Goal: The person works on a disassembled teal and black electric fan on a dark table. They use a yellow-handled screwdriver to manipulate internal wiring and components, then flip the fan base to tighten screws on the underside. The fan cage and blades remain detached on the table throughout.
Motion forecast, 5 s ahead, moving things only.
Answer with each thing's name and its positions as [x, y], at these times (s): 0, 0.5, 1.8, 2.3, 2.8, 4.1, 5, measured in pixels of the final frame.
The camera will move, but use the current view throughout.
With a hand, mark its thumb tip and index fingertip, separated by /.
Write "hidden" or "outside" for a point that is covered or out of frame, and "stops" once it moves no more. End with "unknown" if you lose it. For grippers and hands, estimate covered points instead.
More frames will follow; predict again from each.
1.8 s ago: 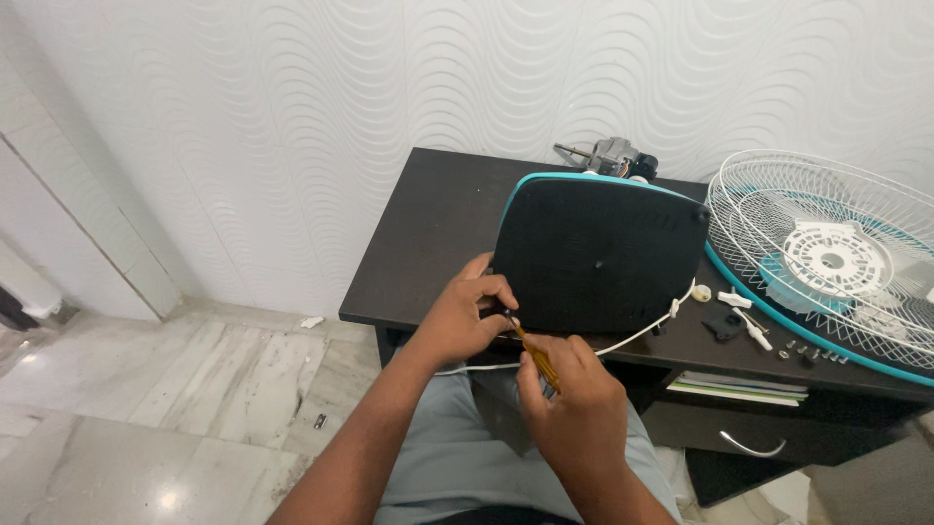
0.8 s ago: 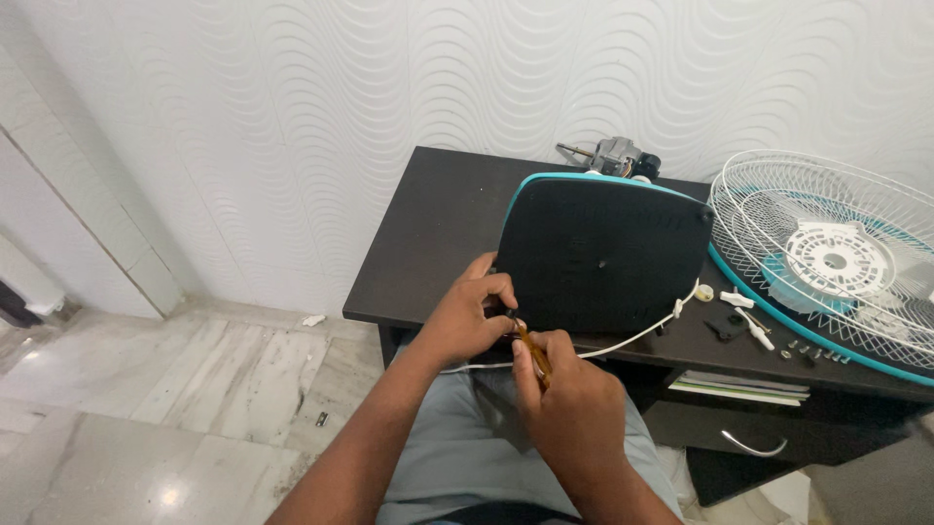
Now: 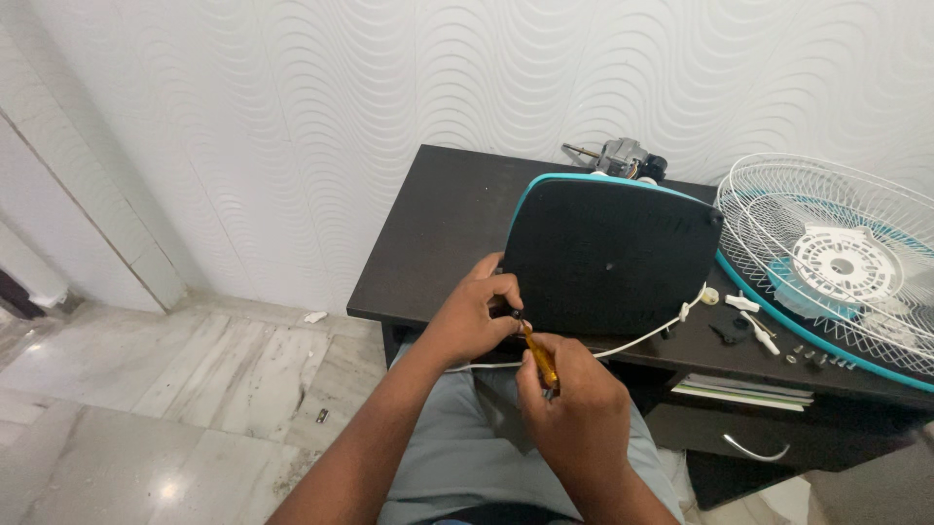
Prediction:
right hand: [526, 356]/[539, 339] [524, 356]/[536, 340] [519, 351]/[534, 340] [512, 356]/[529, 342] [514, 366]/[519, 354] [518, 354]/[533, 343] [528, 355]/[533, 345]

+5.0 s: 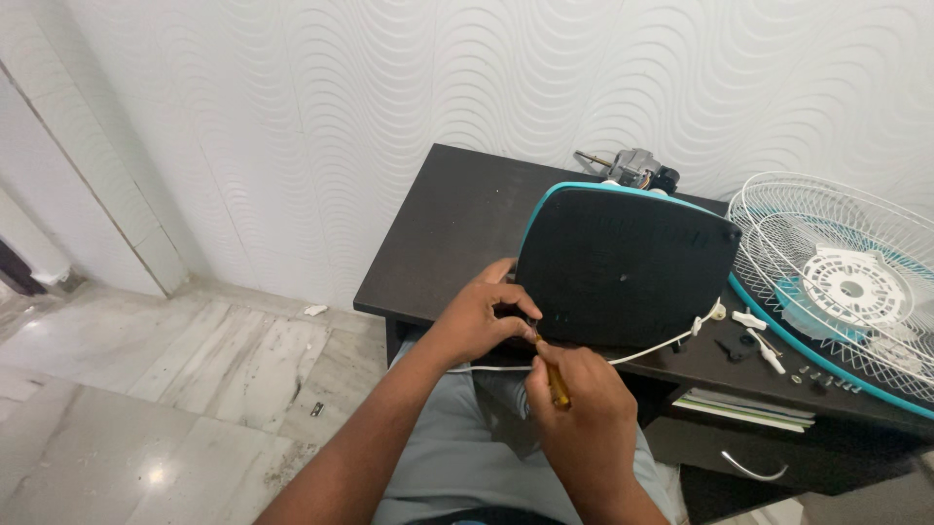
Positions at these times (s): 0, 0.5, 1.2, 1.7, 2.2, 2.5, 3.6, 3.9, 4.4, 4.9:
yellow-handled screwdriver: [552, 370] [556, 369] [565, 368] [569, 368] [567, 366] [565, 366] [613, 323] [590, 328] [581, 318] [572, 304]
right hand: [537, 361]/[543, 351] [539, 360]/[550, 351] [550, 355]/[556, 360] [554, 351]/[562, 360] [548, 351]/[557, 355] [547, 353]/[557, 354] [597, 350]/[597, 326] [578, 354]/[570, 333] [536, 347]/[549, 323] [534, 332]/[543, 319]

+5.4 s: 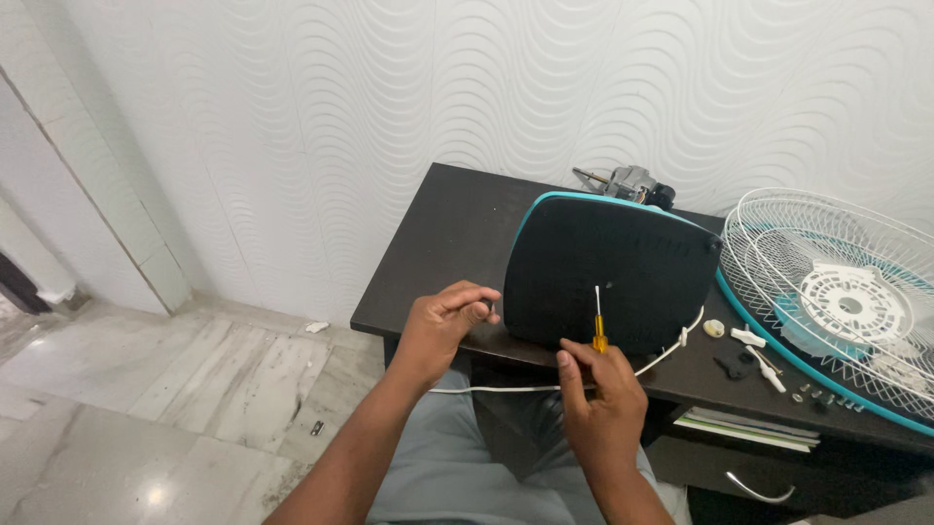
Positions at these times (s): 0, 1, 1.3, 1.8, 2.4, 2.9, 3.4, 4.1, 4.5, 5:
yellow-handled screwdriver: [600, 334] [663, 406] [687, 407] [695, 418] [688, 412] [688, 412] [754, 413] outside outside [801, 402]
small black rubber foot: [492, 305] [637, 423] [656, 419] [666, 420] [653, 431] [653, 417] [707, 422] [863, 416] [862, 416] [859, 407]
left hand: [491, 306]/[502, 301] [615, 416]/[619, 401] [636, 424]/[638, 407] [650, 427]/[648, 416] [632, 427]/[630, 420] [637, 418]/[635, 412] [644, 413]/[639, 409] [549, 414]/[554, 420] [559, 416]/[561, 426] [503, 314]/[488, 296]
right hand: [562, 356]/[565, 342] [614, 446]/[629, 416] [632, 432]/[645, 420] [657, 435]/[654, 415] [645, 437]/[644, 426] [640, 432]/[641, 416] [704, 434]/[707, 423] [873, 421]/[881, 419] [865, 425]/[874, 420] [738, 399]/[747, 391]

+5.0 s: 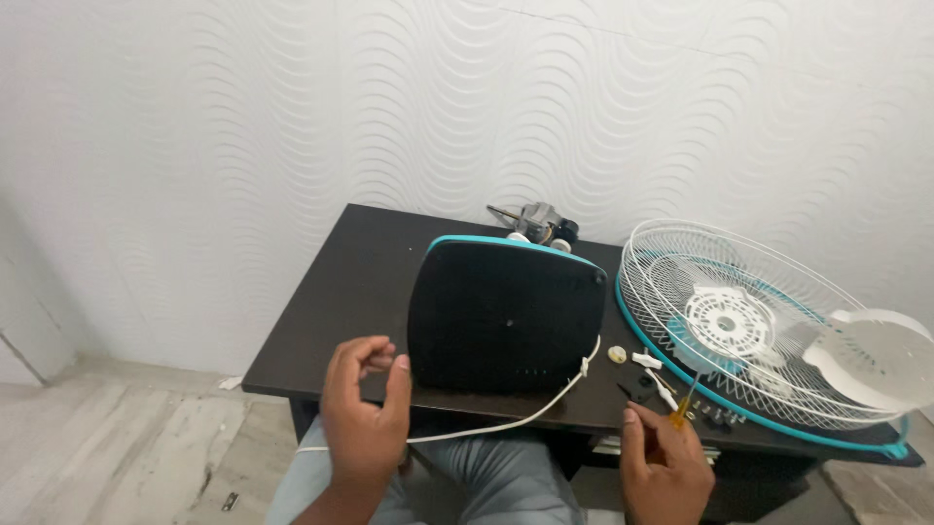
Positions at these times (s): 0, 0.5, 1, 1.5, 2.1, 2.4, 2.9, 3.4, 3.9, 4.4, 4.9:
yellow-handled screwdriver: [682, 413] [605, 361] [612, 366] [607, 387] [583, 387] [580, 381] [576, 374] [582, 376] [586, 388] [507, 361] [487, 359]
teal and black fan base: [508, 318] [497, 316] [491, 311] [493, 310] [493, 312] [493, 308] [491, 304] stops
small black rubber foot: hidden hidden [558, 387] [553, 392] [535, 394] [529, 391] [532, 383] [541, 388] [538, 391] [459, 371] [447, 381]
left hand: [401, 360]/[385, 342] [418, 344]/[406, 311] [414, 332]/[402, 309] [409, 324]/[402, 307] [408, 328]/[402, 308] [413, 334]/[401, 300] [412, 334]/[399, 299] [411, 332]/[393, 297] [398, 324]/[381, 304] [435, 377]/[440, 366] [443, 384]/[443, 373]
right hand: [631, 417]/[639, 407] [554, 378]/[577, 377] [575, 379]/[580, 356] [557, 404]/[566, 386] [532, 407]/[546, 394] [516, 400]/[545, 395] [525, 392]/[540, 392] [544, 402]/[546, 389] [542, 408]/[547, 392] [462, 379]/[466, 362] [445, 389]/[445, 372]

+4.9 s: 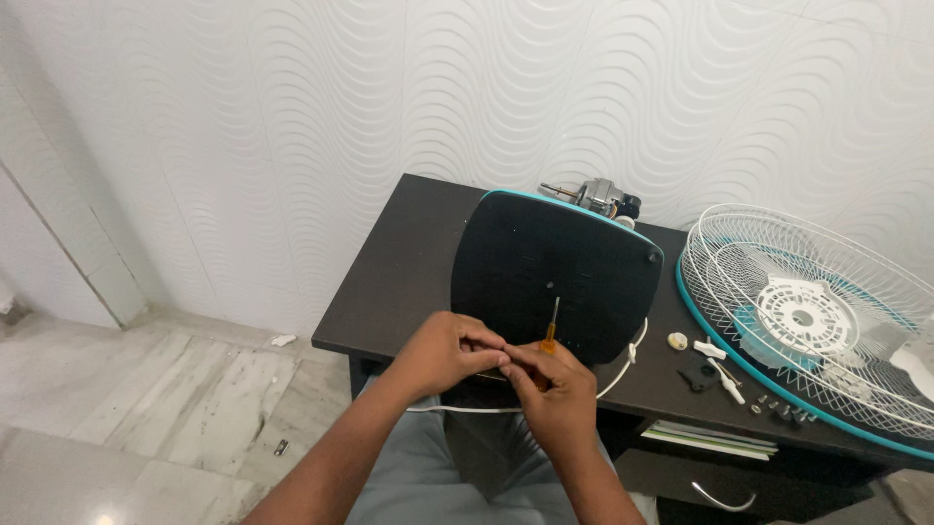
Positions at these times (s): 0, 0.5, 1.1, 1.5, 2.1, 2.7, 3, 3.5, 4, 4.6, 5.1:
yellow-handled screwdriver: [549, 338] [549, 333] [548, 330] [544, 331] [549, 332] [548, 331] [553, 330] [542, 336] [540, 347] [539, 352] [538, 359]
small black rubber foot: [505, 357] [501, 356] [503, 356] [501, 357] [501, 354] [502, 355] [506, 354] [501, 365] [498, 376] [495, 379] [494, 383]
right hand: [505, 365]/[506, 348] [508, 362]/[507, 353] [507, 359]/[508, 357] [505, 363]/[506, 359] [506, 360]/[509, 348] [505, 363]/[506, 349] [512, 363]/[514, 354] [508, 373]/[506, 360] [504, 381]/[501, 372] [496, 389]/[500, 374] [488, 396]/[503, 383]

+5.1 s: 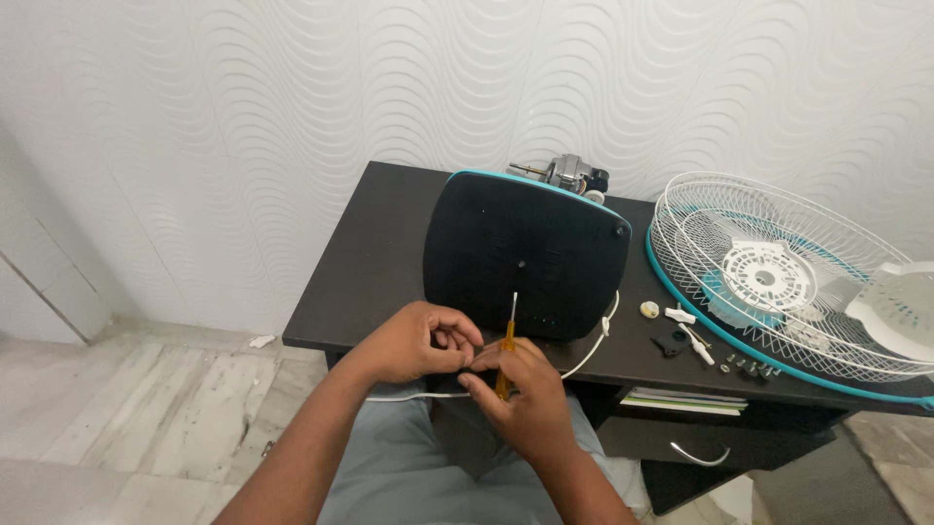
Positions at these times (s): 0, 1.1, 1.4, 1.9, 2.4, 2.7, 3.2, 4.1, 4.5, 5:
yellow-handled screwdriver: [508, 341] [623, 387] [617, 385] [693, 371] [734, 336] [730, 332] [747, 316] [598, 284] [591, 266] [576, 256]
teal and black fan base: [524, 260] [524, 260] [524, 260] [524, 260] [524, 260] [524, 260] [524, 260] [485, 234] [478, 226] [476, 220]
small black rubber foot: [467, 369] [570, 408] [566, 412] [645, 398] [697, 372] [692, 372] [693, 364] stops
left hand: [467, 360]/[477, 348] [572, 399]/[581, 393] [558, 414]/[582, 388] [549, 377]/[557, 347] [417, 284]/[416, 272] [419, 293]/[411, 276] [438, 301]/[406, 265] [420, 253]/[424, 248] [406, 256]/[408, 248] [414, 245]/[420, 256]
right hand: [461, 382]/[475, 368] [573, 418]/[577, 412] [571, 423]/[576, 425] [650, 400]/[653, 399] [701, 376]/[710, 370] [699, 369]/[707, 362] [697, 338]/[704, 340] [557, 315]/[571, 278] [528, 294]/[561, 251] [516, 273]/[536, 240]

